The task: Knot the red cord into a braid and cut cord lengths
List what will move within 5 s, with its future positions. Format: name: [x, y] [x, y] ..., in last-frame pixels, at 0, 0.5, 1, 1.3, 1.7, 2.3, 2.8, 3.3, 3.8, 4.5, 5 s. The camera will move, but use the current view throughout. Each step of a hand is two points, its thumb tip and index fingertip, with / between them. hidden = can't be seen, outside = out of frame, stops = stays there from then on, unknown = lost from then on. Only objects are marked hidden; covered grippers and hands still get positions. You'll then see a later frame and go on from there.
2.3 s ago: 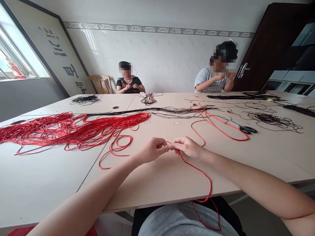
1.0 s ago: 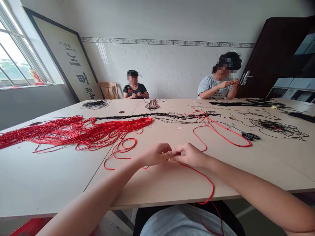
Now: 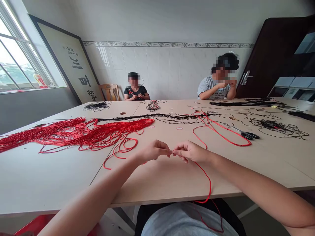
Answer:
red cord: [173, 152] [169, 147] [167, 146] [168, 148] [169, 147] [169, 149] [170, 148] [168, 143] [174, 148] [175, 149] [176, 153]
left hand: [173, 152]/[170, 158] [168, 148]/[165, 151] [163, 147]/[161, 149] [165, 148]/[163, 151] [167, 148]/[166, 152] [166, 149]/[163, 153] [168, 148]/[167, 153] [167, 141]/[166, 146] [175, 148]/[172, 154] [178, 151]/[176, 155] [179, 153]/[176, 156]
right hand: [174, 152]/[175, 157] [212, 143]/[215, 148] [252, 142]/[251, 145] unknown

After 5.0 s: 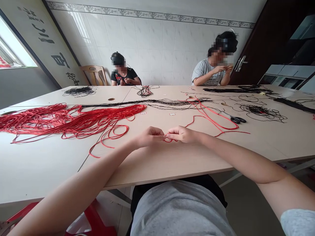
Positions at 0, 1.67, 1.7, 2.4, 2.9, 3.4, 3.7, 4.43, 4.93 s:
red cord: [166, 138] [153, 139] [153, 139] [153, 141] [153, 141] [153, 140] [153, 139] [152, 139] [155, 129]
left hand: [169, 138]/[167, 142] [154, 140]/[147, 140] [154, 140]/[147, 140] [154, 140]/[145, 139] [154, 140]/[147, 140] [155, 139]/[148, 140] [155, 139]/[146, 138] [152, 138]/[143, 137] [153, 126]/[151, 130]
right hand: [166, 137]/[168, 143] [251, 117]/[254, 122] [254, 115]/[257, 120] [242, 124]/[238, 118] [231, 117]/[234, 120] [222, 120]/[221, 120] [209, 123]/[208, 121] [171, 128]/[172, 130] [160, 135]/[161, 138]

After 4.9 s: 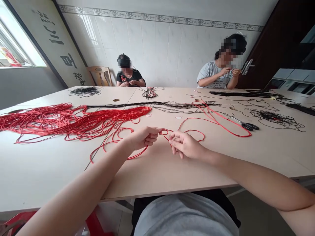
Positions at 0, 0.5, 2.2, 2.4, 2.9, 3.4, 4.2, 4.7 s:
red cord: [163, 132] [167, 133] [162, 124] [163, 125] [161, 124] [166, 125] [169, 138] [166, 127]
left hand: [161, 129]/[159, 133] [162, 131]/[160, 134] [160, 123]/[159, 125] [161, 125]/[161, 126] [158, 123]/[158, 124] [164, 124]/[164, 127] [171, 135]/[169, 140] [165, 128]/[165, 133]

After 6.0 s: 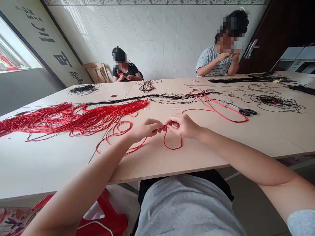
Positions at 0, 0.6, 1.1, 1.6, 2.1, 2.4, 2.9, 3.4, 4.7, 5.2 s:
red cord: [165, 127] [165, 126] [165, 127] [164, 122] [163, 120] [164, 122] [165, 125] [165, 124] [168, 128] [164, 120]
left hand: [164, 126]/[164, 133] [166, 125]/[165, 132] [168, 128]/[163, 132] [165, 124]/[161, 129] [163, 121]/[159, 128] [164, 122]/[159, 129] [164, 124]/[162, 130] [164, 124]/[163, 127] [169, 129]/[165, 133] [164, 119]/[160, 128]
right hand: [170, 128]/[167, 128] [168, 126]/[165, 127] [169, 127]/[167, 128] [162, 133]/[169, 134] [164, 131]/[170, 134] [168, 127]/[172, 129] [168, 126]/[166, 126] [169, 125]/[166, 127] [170, 128]/[174, 129] [162, 124]/[163, 129]

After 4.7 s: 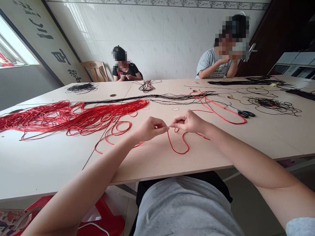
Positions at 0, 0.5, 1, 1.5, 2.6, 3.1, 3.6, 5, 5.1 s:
red cord: [168, 128] [165, 120] [164, 118] [167, 122] [170, 129] [168, 128] [165, 122] stops
left hand: [170, 129]/[165, 134] [165, 119]/[161, 128] [164, 117]/[161, 125] [166, 120]/[164, 128] [172, 126]/[165, 132] [170, 126]/[165, 131] [166, 122]/[160, 128] [165, 121]/[160, 127] [164, 121]/[163, 128]
right hand: [171, 128]/[174, 130] [163, 124]/[163, 129] [164, 122]/[176, 129] [168, 123]/[175, 131] [167, 119]/[171, 128] [171, 122]/[180, 122] [172, 116]/[176, 118] [166, 119]/[177, 123] [167, 119]/[177, 124]

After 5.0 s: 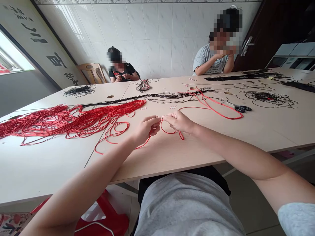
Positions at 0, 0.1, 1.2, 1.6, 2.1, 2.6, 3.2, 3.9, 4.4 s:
left hand: [161, 120]/[156, 126] [160, 120]/[159, 127] [162, 123]/[157, 130] [164, 127]/[160, 135] [161, 124]/[158, 131] [156, 120]/[151, 127] [159, 124]/[155, 131] [160, 123]/[154, 129] [161, 123]/[156, 131]
right hand: [162, 118]/[173, 121] [163, 118]/[173, 122] [163, 122]/[171, 125] [159, 120]/[164, 130] [164, 121]/[175, 118] [163, 123]/[176, 118] [171, 104]/[176, 116] [191, 95]/[200, 100] [188, 97]/[197, 101]

